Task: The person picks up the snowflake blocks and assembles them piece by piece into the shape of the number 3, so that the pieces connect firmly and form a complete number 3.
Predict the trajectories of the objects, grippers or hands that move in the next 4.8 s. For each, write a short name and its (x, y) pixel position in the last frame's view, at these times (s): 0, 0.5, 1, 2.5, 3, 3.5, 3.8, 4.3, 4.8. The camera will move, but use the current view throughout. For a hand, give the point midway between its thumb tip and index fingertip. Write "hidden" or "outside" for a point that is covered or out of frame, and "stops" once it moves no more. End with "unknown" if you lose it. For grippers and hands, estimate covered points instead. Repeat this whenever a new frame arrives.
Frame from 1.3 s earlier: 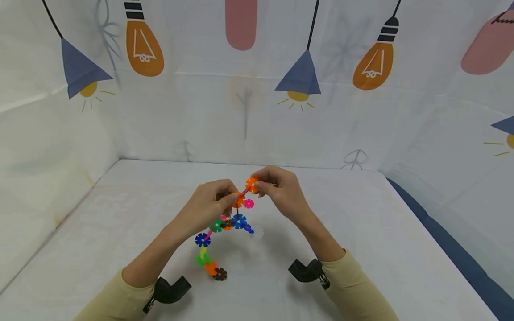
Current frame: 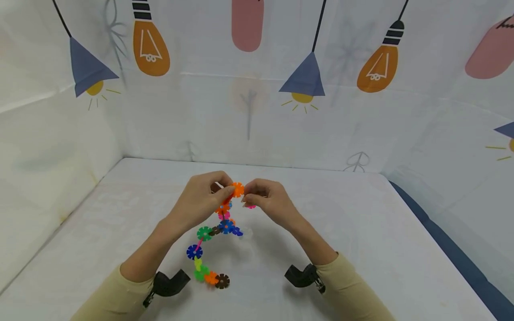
multicolored snowflake block assembly: (216, 230) (215, 231) (216, 232) (222, 236) (221, 236) (220, 235) (223, 236) (226, 240) (228, 241)
orange snowflake block: (232, 223) hidden hidden (243, 224) (246, 211) (253, 199) (255, 192) stops
right hand: (242, 198) (233, 230) (229, 241) (239, 227) (246, 211) (253, 199) (256, 192) stops

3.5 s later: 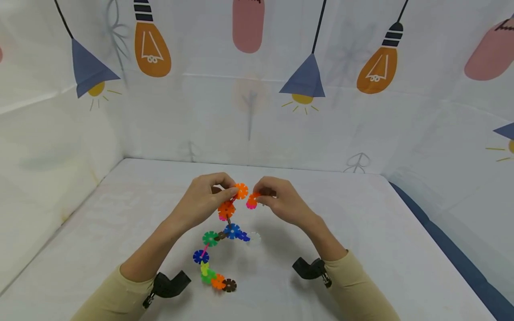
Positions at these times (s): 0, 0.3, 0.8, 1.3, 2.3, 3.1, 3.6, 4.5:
multicolored snowflake block assembly: (221, 235) (223, 236) (227, 240) stops
right hand: (254, 199) (257, 193) (256, 192) (255, 192) (253, 193) (252, 192) (251, 201) (252, 214)

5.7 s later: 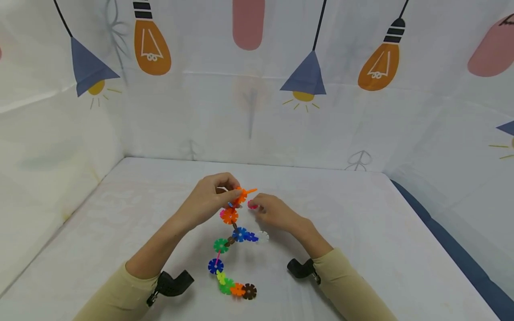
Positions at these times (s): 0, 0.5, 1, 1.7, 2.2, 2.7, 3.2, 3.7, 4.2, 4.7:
multicolored snowflake block assembly: (230, 240) (230, 241) (231, 240) (231, 241) (233, 241) (241, 240) (244, 241) (245, 240) (245, 240) (238, 238)
pink snowflake block: (252, 204) (255, 210) (261, 214) (262, 218) (262, 201) (267, 187) (268, 181) (266, 181) (264, 182) (255, 185)
right hand: (252, 215) (253, 215) (258, 220) (261, 218) (262, 201) (268, 186) (266, 180) (264, 180) (262, 181) (256, 185)

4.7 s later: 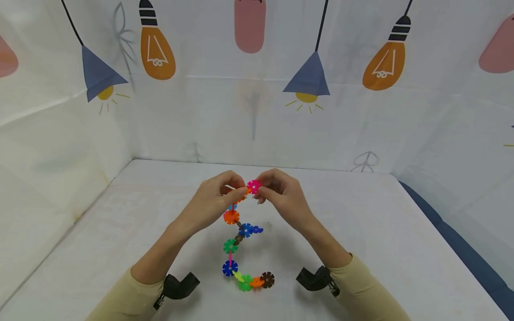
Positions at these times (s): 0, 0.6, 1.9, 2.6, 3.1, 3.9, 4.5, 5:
multicolored snowflake block assembly: (239, 239) (232, 241) (229, 243) stops
pink snowflake block: (254, 186) (245, 188) (235, 187) stops
pink snowflake block: (228, 215) (228, 215) (228, 215) (228, 215) (236, 220) (248, 219) (257, 218) (257, 214)
left hand: (246, 192) (240, 189) (230, 188) stops
right hand: (257, 187) (251, 193) (233, 229) (234, 234) (242, 234) (257, 226) (261, 223) (259, 217)

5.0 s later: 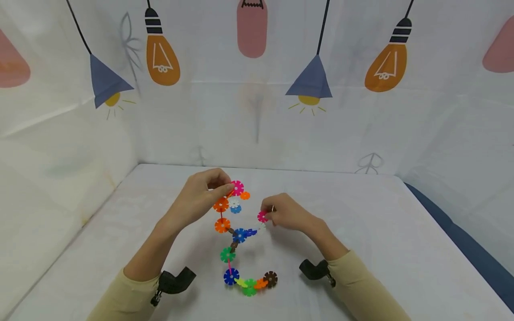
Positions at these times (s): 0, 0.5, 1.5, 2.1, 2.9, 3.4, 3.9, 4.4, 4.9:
pink snowflake block: (263, 217) (262, 202) (261, 192) (259, 190) (256, 192) (255, 193) (254, 193) (254, 194) (247, 188)
right hand: (264, 219) (264, 205) (264, 196) (262, 195) (259, 200) (259, 201) (260, 201) (260, 201) (255, 194)

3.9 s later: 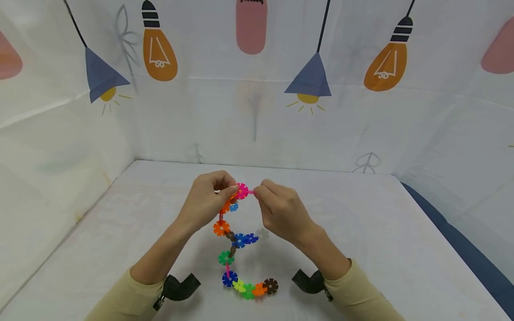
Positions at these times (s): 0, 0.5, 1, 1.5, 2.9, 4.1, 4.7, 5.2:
pink snowflake block: (242, 191) (242, 191) (238, 187) (230, 187) (221, 195) stops
pink snowflake block: (251, 192) (251, 192) (244, 186) (237, 180) (231, 192) stops
white snowflake block: (231, 200) (231, 200) (231, 200) (231, 200) hidden (246, 213) (244, 205) (244, 194)
left hand: (236, 192) (237, 191) (232, 188) (229, 186) (221, 195) stops
right hand: (257, 200) (256, 200) (252, 193) (240, 183) (233, 216) (244, 219) (246, 205) (246, 197)

